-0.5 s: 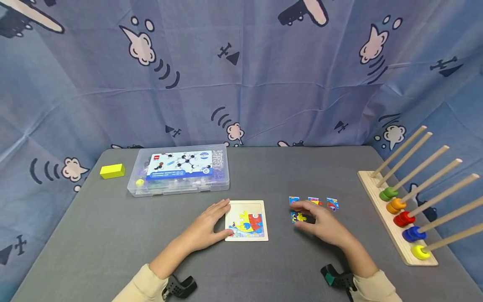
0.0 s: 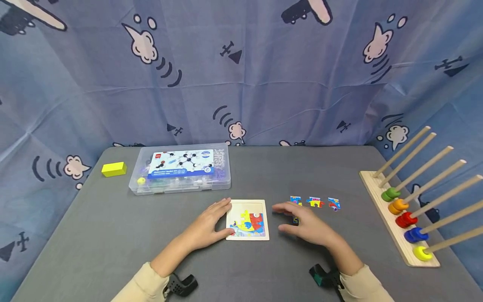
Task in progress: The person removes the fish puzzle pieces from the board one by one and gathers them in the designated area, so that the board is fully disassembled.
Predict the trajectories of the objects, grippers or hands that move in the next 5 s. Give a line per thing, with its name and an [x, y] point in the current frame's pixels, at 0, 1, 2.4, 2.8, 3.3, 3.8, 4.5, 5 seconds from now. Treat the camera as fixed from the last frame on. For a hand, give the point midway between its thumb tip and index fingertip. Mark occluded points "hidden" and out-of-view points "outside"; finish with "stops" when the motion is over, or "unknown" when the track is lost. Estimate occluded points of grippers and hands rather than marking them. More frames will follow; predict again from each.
yellow fish-body center puzzle piece: [245, 217] [246, 217] [244, 217] [244, 216] [247, 215] [267, 213] [310, 217] [317, 219]
right hand: [283, 217] [254, 216] [254, 215] [255, 214] [255, 212] [276, 210] [318, 213] [324, 216]

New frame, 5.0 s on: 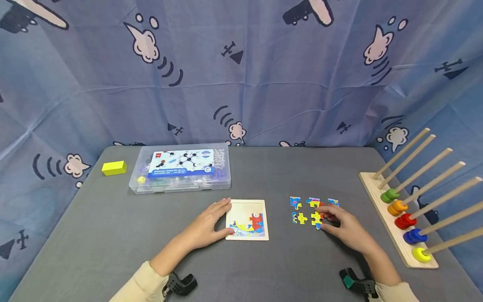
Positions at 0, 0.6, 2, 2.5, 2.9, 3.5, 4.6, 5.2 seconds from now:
right hand: [323, 217] [325, 217] [308, 217] [276, 220] [263, 217] [261, 221] [263, 219] [262, 217]

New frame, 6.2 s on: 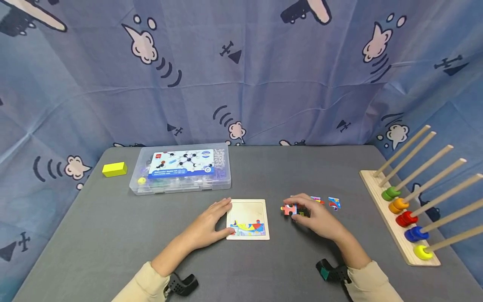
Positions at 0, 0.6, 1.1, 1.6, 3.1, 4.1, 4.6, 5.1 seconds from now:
red fish-head puzzle piece: [289, 210] [330, 216] [338, 221] [337, 220] hidden [338, 220] stops
right hand: [295, 209] [333, 215] [342, 219] [341, 219] [316, 216] [251, 224] [245, 226] [244, 228]

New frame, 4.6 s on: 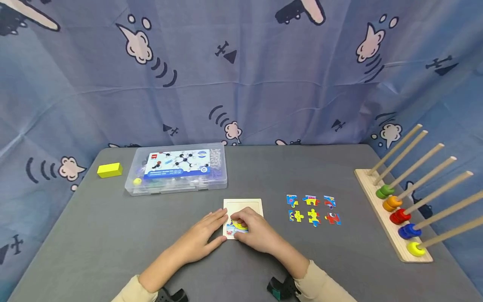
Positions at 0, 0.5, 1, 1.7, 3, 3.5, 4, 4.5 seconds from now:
blue corner puzzle piece with pink coral: [232, 230] [232, 230] [231, 229] [232, 228] [270, 226] [295, 233] stops
right hand: [241, 226] [241, 227] [242, 227] [240, 226] [277, 225] [301, 231] stops

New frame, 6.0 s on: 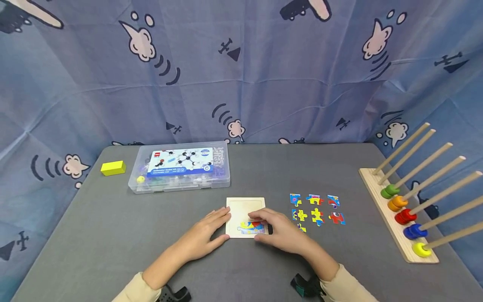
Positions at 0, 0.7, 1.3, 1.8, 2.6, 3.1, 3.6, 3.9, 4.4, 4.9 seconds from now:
yellow and blue fish-belly edge puzzle piece: [247, 228] [247, 228] [247, 228] [247, 228] [247, 228] [255, 227] [292, 227] [309, 230] [321, 235] [322, 234]
right hand: [259, 226] [251, 229] [251, 231] [252, 229] [253, 228] [262, 227] [298, 228] [315, 231] [326, 235] [326, 234]

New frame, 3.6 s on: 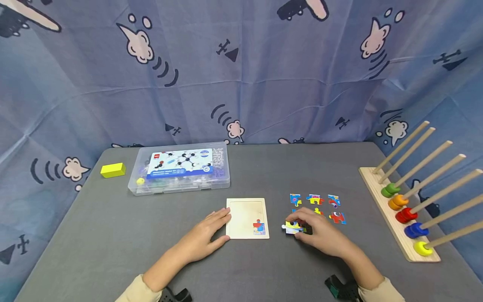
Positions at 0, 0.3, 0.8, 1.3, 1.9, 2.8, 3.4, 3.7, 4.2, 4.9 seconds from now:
yellow and blue fish-belly edge puzzle piece: [292, 227] [309, 230] [322, 235] stops
right hand: [298, 228] [315, 231] [326, 235] [326, 234] [326, 230] [290, 226] [266, 226] stops

